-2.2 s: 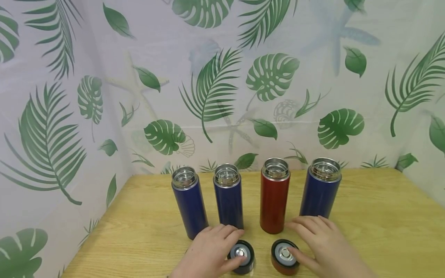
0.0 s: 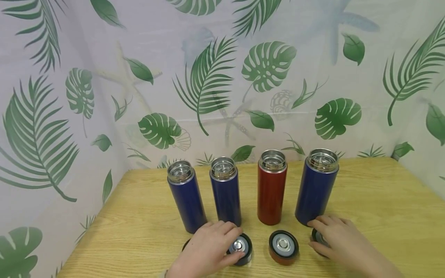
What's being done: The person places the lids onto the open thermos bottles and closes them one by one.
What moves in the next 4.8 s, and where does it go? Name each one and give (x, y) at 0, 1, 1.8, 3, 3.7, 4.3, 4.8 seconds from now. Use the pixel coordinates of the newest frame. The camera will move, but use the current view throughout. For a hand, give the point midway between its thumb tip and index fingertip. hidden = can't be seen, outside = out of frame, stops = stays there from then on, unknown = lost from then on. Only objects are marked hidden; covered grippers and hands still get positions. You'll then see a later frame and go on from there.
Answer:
blue thermos lid: (320, 239) (320, 239) (320, 241) (321, 242) (325, 225) (336, 209) (349, 186)
left hand: (249, 235) (249, 235) (250, 235) (249, 235) (251, 234) (261, 226) (284, 206)
right hand: (307, 227) (308, 232) (314, 236) (313, 236) (314, 216) (324, 201) (338, 181)

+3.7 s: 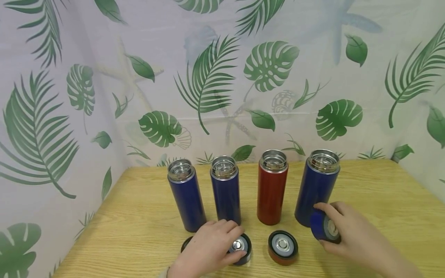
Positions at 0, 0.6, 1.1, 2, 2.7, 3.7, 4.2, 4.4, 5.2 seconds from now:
blue thermos lid: (325, 226) (336, 210) (350, 187) (374, 170) (365, 165) (354, 168) (341, 172) (339, 173) (336, 174)
blue thermos bottle: (316, 189) (316, 189) (316, 189) (316, 189) (318, 190) (320, 205) (320, 211) stops
left hand: (251, 234) (261, 226) (284, 207) (325, 176) (319, 173) (322, 189) (323, 193) (323, 190) (327, 182)
right hand: (314, 217) (325, 202) (339, 182) (366, 165) (364, 161) (353, 163) (339, 168) (336, 168) (333, 169)

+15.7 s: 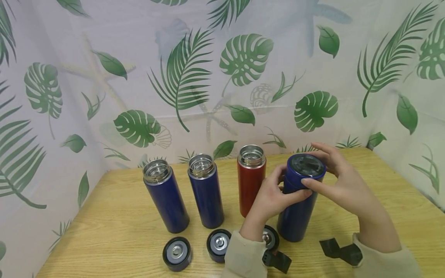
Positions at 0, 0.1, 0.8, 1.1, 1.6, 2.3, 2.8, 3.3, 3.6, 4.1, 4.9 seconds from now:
right hand: (307, 160) (305, 160) (309, 157) (309, 158) (304, 160) (307, 158) (304, 162) (300, 163) (301, 161) (305, 161) (297, 163)

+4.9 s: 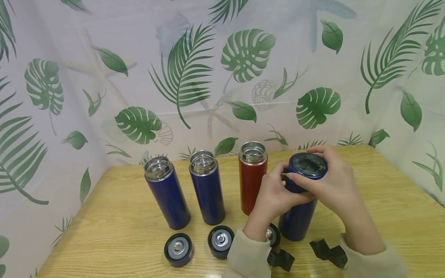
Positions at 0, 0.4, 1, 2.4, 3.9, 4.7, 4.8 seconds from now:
blue thermos lid: (307, 169) (307, 168) (307, 169) (300, 162) (302, 149) stops
blue thermos bottle: (299, 203) (299, 202) (299, 202) (295, 197) (295, 181) stops
left hand: (305, 176) (305, 173) (308, 177) (301, 171) (291, 162) (263, 185) (261, 189)
right hand: (299, 161) (303, 155) (308, 157) (298, 157) (304, 145) (280, 179) (278, 182)

